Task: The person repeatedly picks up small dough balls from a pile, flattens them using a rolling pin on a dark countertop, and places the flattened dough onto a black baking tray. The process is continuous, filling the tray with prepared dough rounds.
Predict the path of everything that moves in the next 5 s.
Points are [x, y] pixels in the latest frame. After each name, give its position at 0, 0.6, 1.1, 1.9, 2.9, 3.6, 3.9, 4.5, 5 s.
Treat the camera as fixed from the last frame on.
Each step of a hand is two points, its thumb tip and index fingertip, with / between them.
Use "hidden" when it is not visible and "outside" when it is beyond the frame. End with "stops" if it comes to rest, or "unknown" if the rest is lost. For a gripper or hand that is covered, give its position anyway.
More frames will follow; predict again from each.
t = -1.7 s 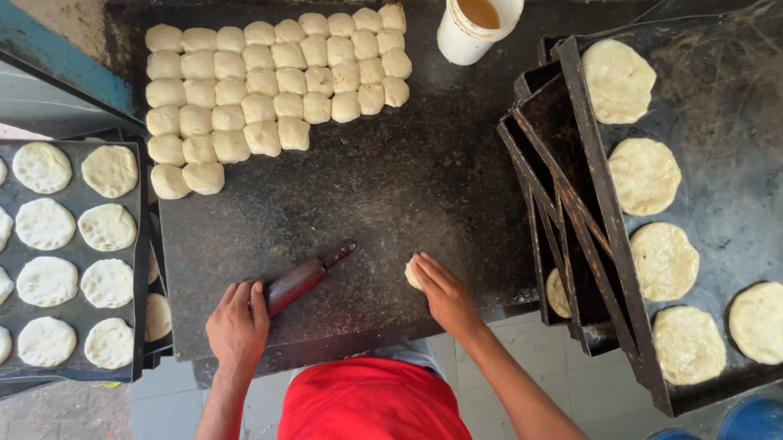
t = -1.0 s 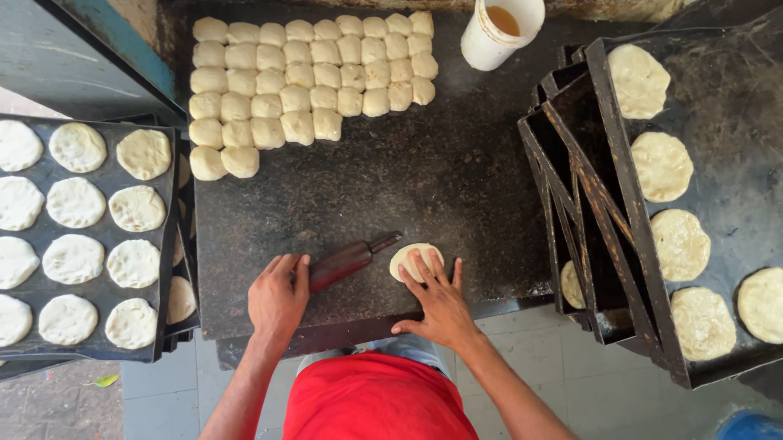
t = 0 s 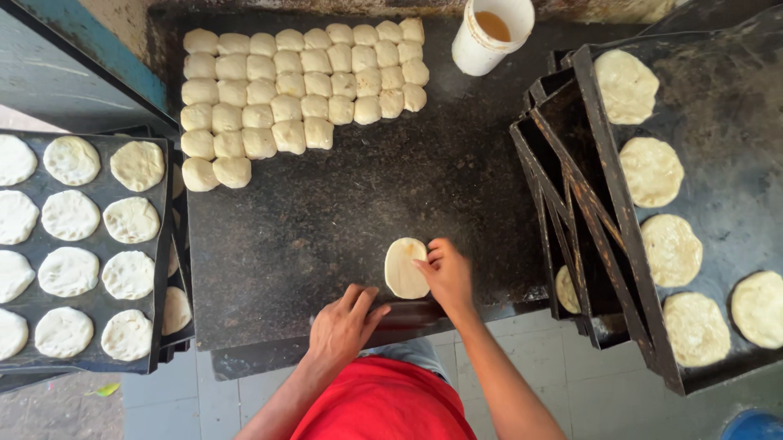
dark red rolling pin: [398, 315] [362, 318] [358, 299] [301, 295] [303, 286] [312, 282] [313, 287] [390, 251] [382, 316]
piece of pale dough: [407, 268] [450, 295] [782, 248] [722, 232] stops
piece of pale dough: [318, 133] [318, 133] [318, 133] [318, 133] [419, 272] [394, 276] [393, 277] [396, 272] [395, 269]
left hand: [385, 309]/[372, 294] [334, 307]/[322, 297] [330, 283]/[324, 278] [268, 293]/[263, 289] [264, 281]/[265, 285] [272, 277]/[271, 282] [275, 279]/[273, 285] [369, 225]/[354, 237] [358, 303]/[352, 295]
right hand: [417, 263]/[426, 255] [474, 300]/[487, 254] [767, 283]/outside [432, 193]/[426, 188] [410, 280]/[410, 267] [382, 311]/[391, 268] [365, 340]/[382, 274] [426, 233]/[432, 247] [400, 263]/[406, 252]

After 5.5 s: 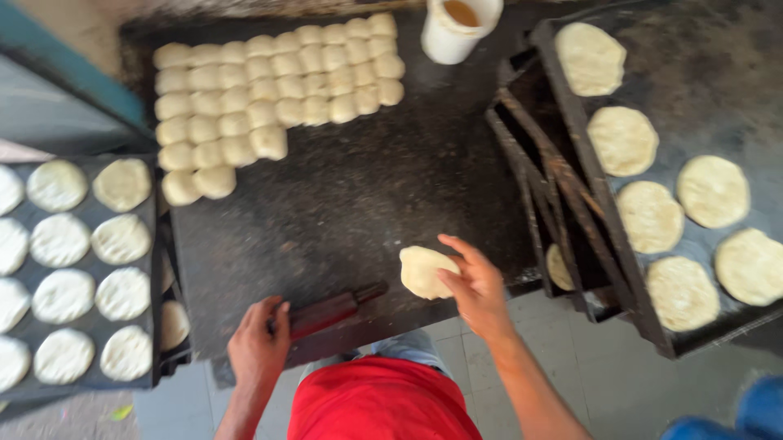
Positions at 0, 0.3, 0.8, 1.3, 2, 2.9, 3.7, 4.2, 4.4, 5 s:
dark red rolling pin: [322, 314] [320, 307] [326, 297] [303, 301] [279, 305] [289, 299] [367, 287] [384, 305] [377, 318] [345, 316]
piece of pale dough: [428, 271] [595, 220] [652, 127] stops
piece of pale dough: [269, 142] [269, 142] [269, 142] [269, 142] [358, 238] [374, 281] [380, 273] [385, 276] [383, 278] [443, 263]
left hand: [283, 305]/[276, 302] [283, 296]/[278, 293] [288, 286]/[286, 287] [263, 296]/[261, 295] [237, 304]/[239, 304] [246, 297]/[248, 300] [333, 269]/[328, 273] [363, 290]/[355, 291] [353, 313]/[344, 303] [318, 309]/[309, 300]
right hand: [441, 274]/[444, 240] [615, 227]/[616, 194] [718, 107]/[689, 112] [464, 188]/[454, 187] [375, 240]/[380, 210] [383, 287]/[368, 272] [412, 280]/[413, 271] [417, 277]/[423, 283] [392, 269]/[400, 260] [465, 264]/[473, 215]

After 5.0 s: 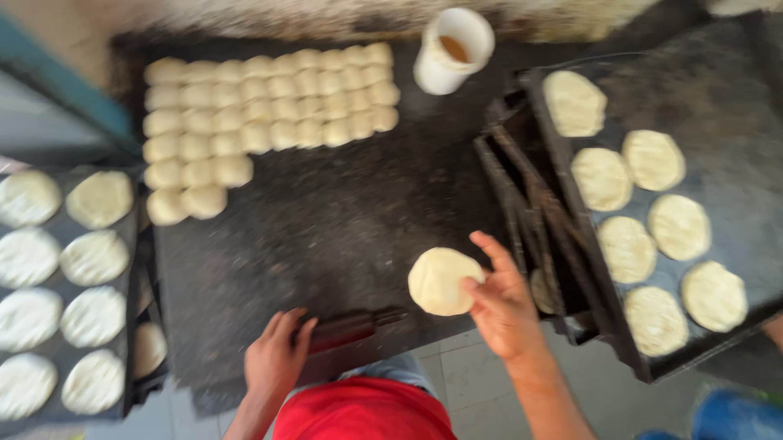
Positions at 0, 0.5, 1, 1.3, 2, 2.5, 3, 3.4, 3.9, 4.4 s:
dark red rolling pin: [339, 330] [336, 316] [321, 323] [280, 327] [277, 326] [277, 317] [279, 319] [294, 323] [376, 299] [376, 299]
piece of pale dough: [444, 281] [620, 79] [621, 99] stops
piece of pale dough: [232, 170] [232, 170] [232, 170] [232, 170] [380, 282] [406, 304] [366, 300] [370, 303] [379, 283] [375, 271]
left hand: [311, 322]/[301, 312] [303, 308]/[297, 302] [288, 313]/[282, 312] [245, 320]/[238, 319] [236, 325]/[234, 325] [233, 317]/[234, 322] [235, 319]/[235, 327] [253, 316]/[251, 320] [345, 275]/[338, 280] [356, 282]/[346, 289]
right hand: [467, 282]/[474, 234] [623, 101]/[633, 71] [652, 69]/[649, 54] [367, 186]/[362, 184] [390, 278]/[394, 250] [394, 318]/[394, 294] [364, 327]/[363, 286] [357, 364]/[364, 302] [415, 281]/[419, 283] [411, 270]/[418, 280]

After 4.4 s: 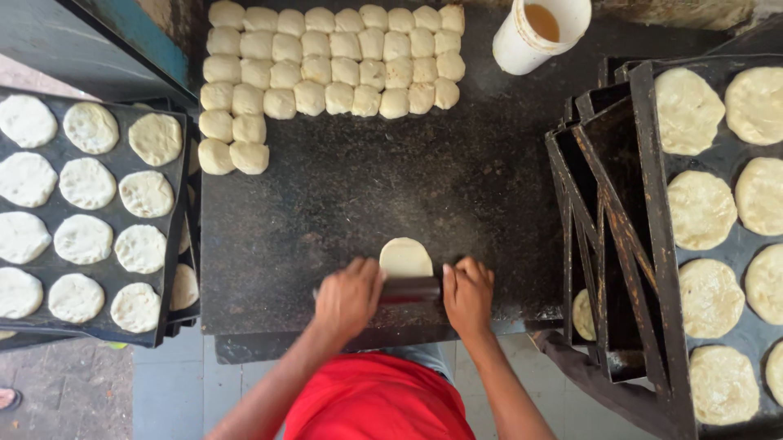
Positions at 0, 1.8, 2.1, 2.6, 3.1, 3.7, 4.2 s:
dark red rolling pin: [401, 291] [351, 280] [335, 299] [278, 304] [294, 304] [295, 294] [299, 294]
piece of pale dough: [405, 263] outside outside hidden hidden hidden hidden
piece of pale dough: [250, 156] [250, 156] [250, 156] [222, 174] [370, 296] [430, 312] [371, 289]
left hand: [383, 270]/[373, 275] [326, 255]/[320, 258] [299, 290]/[294, 288] [245, 294]/[243, 292] [254, 295]/[253, 293] [253, 288]/[255, 289] [258, 288]/[259, 289]
right hand: [443, 267]/[449, 278] outside outside [264, 173]/[279, 165] [410, 284]/[420, 254] [418, 321]/[422, 296] [382, 304]/[383, 265]

